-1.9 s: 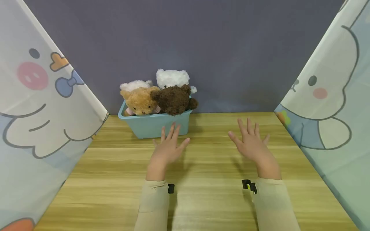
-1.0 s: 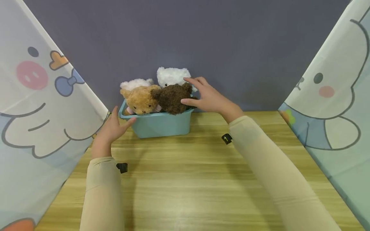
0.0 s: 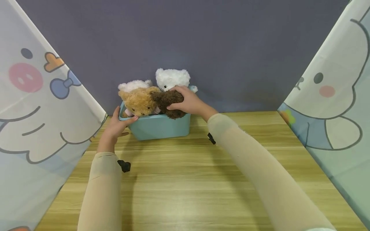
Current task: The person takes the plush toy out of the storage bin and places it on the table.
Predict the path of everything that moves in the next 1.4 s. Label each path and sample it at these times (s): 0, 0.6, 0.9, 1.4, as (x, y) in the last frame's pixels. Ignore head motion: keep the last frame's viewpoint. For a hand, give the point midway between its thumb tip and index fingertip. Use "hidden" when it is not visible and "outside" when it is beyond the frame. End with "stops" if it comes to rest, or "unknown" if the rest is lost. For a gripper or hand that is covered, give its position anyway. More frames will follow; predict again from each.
dark brown teddy bear: (172, 106) (173, 106) (174, 104) (180, 90)
right hand: (165, 97) (167, 97) (167, 94) (174, 70)

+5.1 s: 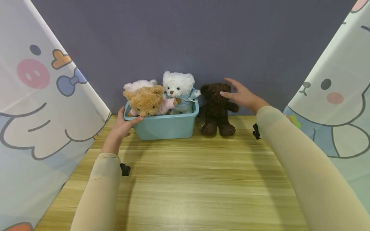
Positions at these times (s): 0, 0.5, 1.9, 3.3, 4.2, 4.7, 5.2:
tan teddy bear in pink hoodie: (148, 105) (148, 105) (148, 105) (145, 104) (151, 99) (173, 102) (209, 108)
right hand: (223, 83) (209, 74) (143, 87) (138, 96) (150, 93) (181, 109) (226, 120)

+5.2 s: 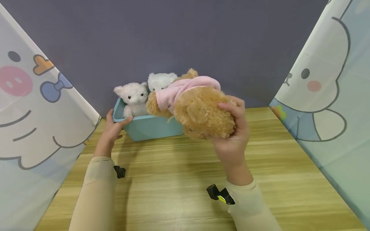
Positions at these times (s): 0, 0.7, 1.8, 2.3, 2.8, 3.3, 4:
tan teddy bear in pink hoodie: (194, 105) (234, 109) (253, 110) (253, 110) (251, 111) (251, 107) (250, 104)
right hand: (209, 115) (241, 112) (259, 92) (258, 94) (257, 97) (263, 88) (260, 84)

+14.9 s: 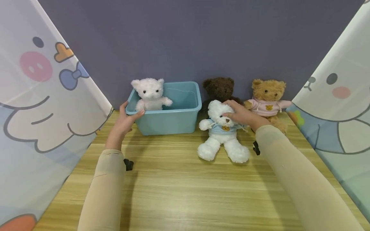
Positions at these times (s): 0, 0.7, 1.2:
right hand: (223, 109) (222, 103) (212, 86)

